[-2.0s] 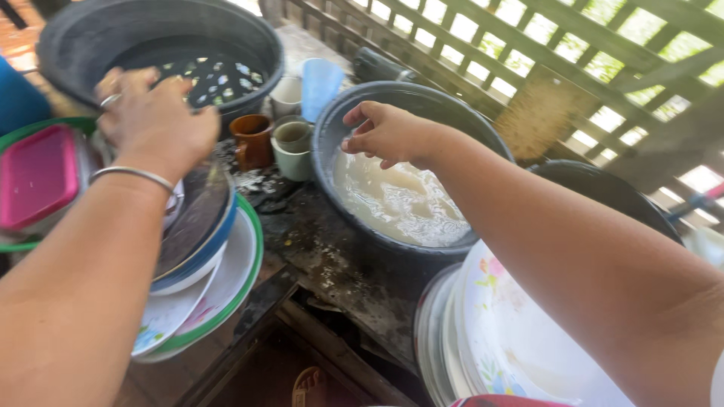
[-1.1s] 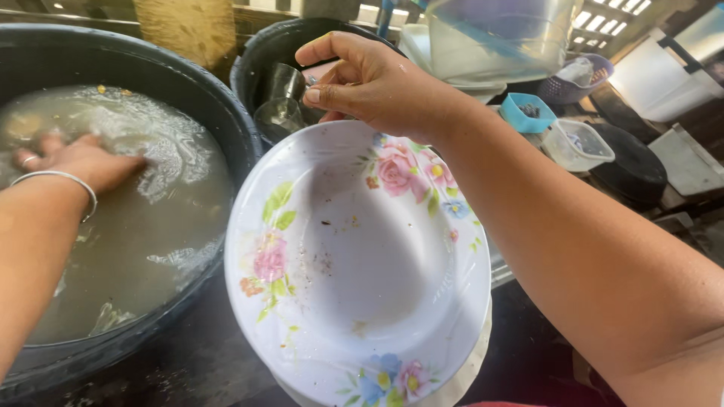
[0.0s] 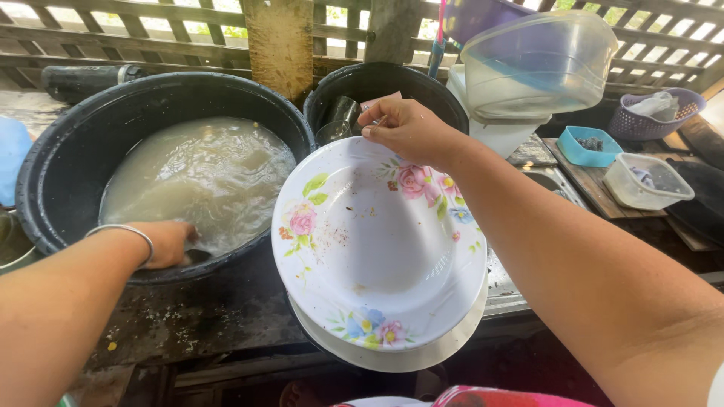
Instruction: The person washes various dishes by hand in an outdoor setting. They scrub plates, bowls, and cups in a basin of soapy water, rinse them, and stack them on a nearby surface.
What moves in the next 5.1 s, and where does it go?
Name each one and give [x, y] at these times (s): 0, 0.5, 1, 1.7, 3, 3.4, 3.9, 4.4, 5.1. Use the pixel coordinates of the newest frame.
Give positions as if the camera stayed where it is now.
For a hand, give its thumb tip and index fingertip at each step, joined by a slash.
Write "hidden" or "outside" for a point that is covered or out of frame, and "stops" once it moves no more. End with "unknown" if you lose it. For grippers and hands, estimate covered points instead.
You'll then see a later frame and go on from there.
black plastic basin: [167, 175] [167, 175] [167, 175] [167, 175] [167, 175] [167, 175] [179, 180] [178, 171] [137, 123]
metal spoon: [197, 257] [261, 131] [414, 117] hidden hidden hidden hidden hidden hidden
left hand: [178, 259]/[197, 244] [250, 156]/[247, 162] [233, 235]/[202, 206] [272, 171]/[247, 145] [278, 194]/[274, 170] [216, 259]/[227, 248] [79, 252]/[18, 242] [75, 223]/[48, 224] [5, 160]/outside
right hand: [365, 134]/[363, 128] [310, 111]/[313, 97] [446, 107]/[438, 113] [393, 98]/[394, 90] [379, 84]/[379, 77] [309, 68]/[307, 61] [295, 137]/[304, 139] [300, 145]/[306, 146] [295, 107]/[299, 107]

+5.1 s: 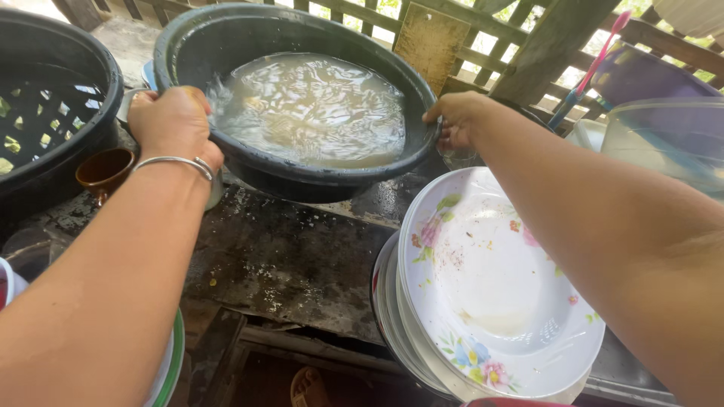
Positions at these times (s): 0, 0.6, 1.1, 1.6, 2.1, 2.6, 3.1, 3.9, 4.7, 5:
black plastic basin: [296, 99] [366, 70] outside outside outside outside outside [667, 326] [696, 349] [696, 349]
left hand: [202, 105]/[180, 92] [209, 33]/[215, 20] [611, 92]/[614, 79] outside outside/[672, 405] [634, 375]/[612, 359] [639, 373]/[621, 355] [648, 406]/[631, 371] [437, 321]/[394, 294] [428, 262]/[366, 220]
right hand: [427, 119]/[428, 120] [550, 85]/[544, 86] outside outside outside outside outside outside [669, 326]/[641, 314] [590, 311]/[588, 287]

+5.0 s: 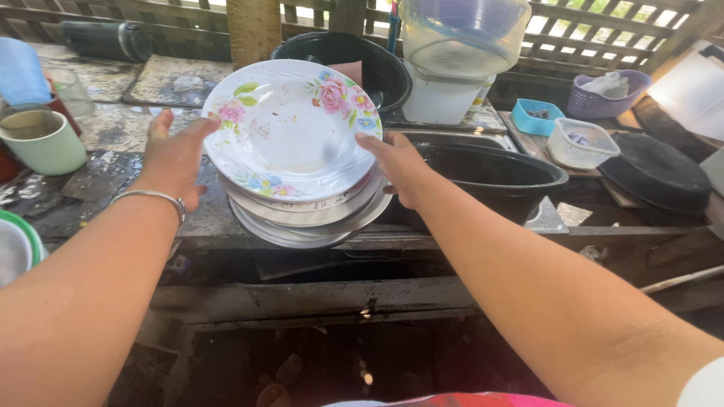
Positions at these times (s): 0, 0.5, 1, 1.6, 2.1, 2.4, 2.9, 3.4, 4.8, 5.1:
black plastic basin with ridged rim: hidden hidden outside outside outside outside outside outside [76, 28] [71, 38]
stack of plates with floral top plate: [292, 133] [283, 146] [243, 119] stops
left hand: [217, 126]/[174, 116] [233, 152]/[193, 128] [24, 77]/[22, 71] outside outside outside outside outside [45, 64]/[47, 68] [65, 95]/[78, 98]
right hand: [360, 139]/[382, 138] [334, 141]/[371, 101] [178, 64]/[186, 39] outside outside outside outside outside [185, 62]/[204, 77] [156, 43]/[186, 62]

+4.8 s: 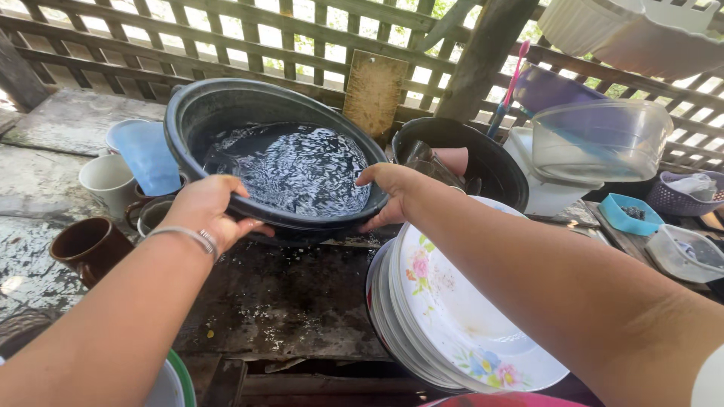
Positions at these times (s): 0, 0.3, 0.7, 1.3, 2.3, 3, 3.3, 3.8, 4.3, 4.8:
black plastic basin with ridged rim: [281, 158] [276, 168] [281, 180] [305, 183] stops
left hand: [240, 188]/[237, 188] [249, 215]/[252, 213] [265, 243]/[259, 234] [330, 190]/[317, 190] [425, 128]/[424, 132] [376, 202]/[366, 198] [317, 257]/[304, 256] outside outside outside
right hand: [357, 181]/[359, 187] [341, 168]/[349, 175] [304, 174]/[309, 169] [413, 135]/[407, 138] [466, 161]/[477, 156] [465, 210]/[455, 199] [359, 225]/[348, 220] [162, 359]/[146, 338] outside outside

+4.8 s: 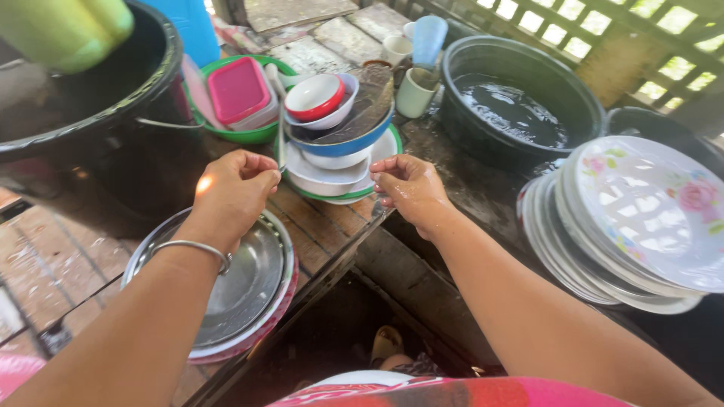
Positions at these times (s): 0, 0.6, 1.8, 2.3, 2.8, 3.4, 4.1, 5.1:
blue ceramic bowl: [339, 130] [339, 130] [339, 130] [339, 130] [339, 130] [352, 147] [343, 127] [245, 108]
clear glass plate: [345, 107] [345, 107] [345, 107] [345, 107] [345, 107] [354, 125] [350, 114] [385, 109]
red bowl nested in lavender bowl: [317, 99] [317, 99] [317, 99] [317, 99] [317, 99] [330, 110] [328, 81] [362, 104]
left hand: [277, 174]/[275, 171] [447, 144]/[446, 138] outside [433, 93]/[426, 87] [270, 139]/[270, 138] [307, 164]/[304, 167] [292, 88]/[312, 102] [207, 92]/[196, 92]
right hand: [376, 177]/[373, 173] [526, 171]/[522, 166] outside [529, 114]/[520, 110] [419, 146]/[411, 146] [392, 119]/[386, 131] [412, 116]/[400, 124] [436, 110]/[425, 110]

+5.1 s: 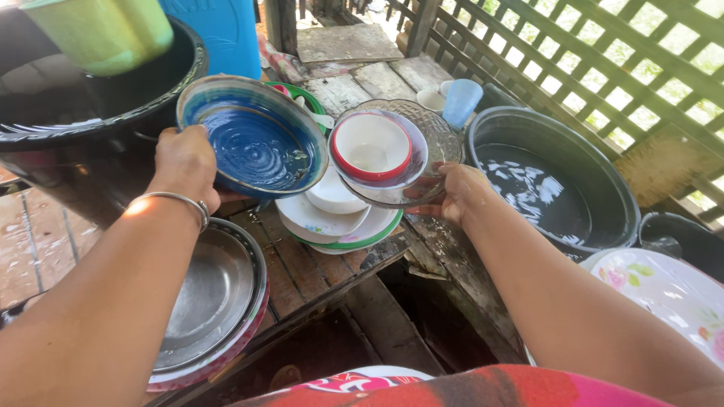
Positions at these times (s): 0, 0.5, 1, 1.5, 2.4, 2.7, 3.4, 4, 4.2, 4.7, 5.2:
blue ceramic bowl: [253, 138] [364, 126] [420, 172] [421, 157] [381, 166] [405, 140] [298, 114] [300, 125] [326, 134] [335, 143] [341, 140]
clear glass plate: [396, 155] [397, 200] [366, 223] [367, 214] [366, 207] [382, 191] [299, 163] [303, 175] [326, 177] [334, 186] [340, 174]
red bowl nested in lavender bowl: [373, 147] [378, 193] [350, 207] [336, 176] [374, 126] [376, 131] [273, 97] [282, 110] [308, 119] [327, 123] [335, 113]
small white bowl: [336, 192] [336, 192] [336, 192] [336, 192] [336, 192] [336, 192] [358, 193] [449, 108] [408, 59] [419, 90] [401, 110]
left hand: [202, 128]/[197, 124] [297, 105]/[295, 117] [364, 145]/[353, 157] [367, 104]/[346, 113] [336, 106]/[355, 87] [361, 113]/[343, 92] [216, 94]/[254, 101] [229, 102]/[241, 104] [255, 109]/[262, 114] [282, 97]/[283, 106] [290, 95]/[294, 95]
right hand: [443, 168]/[434, 165] [457, 172]/[436, 185] [434, 185]/[416, 196] [442, 179]/[416, 190] [440, 166]/[404, 184] [459, 143]/[413, 162] [362, 225]/[362, 207] [481, 100]/[470, 108] [453, 48]/[446, 54] [434, 124]/[408, 125] [416, 144]/[393, 137]

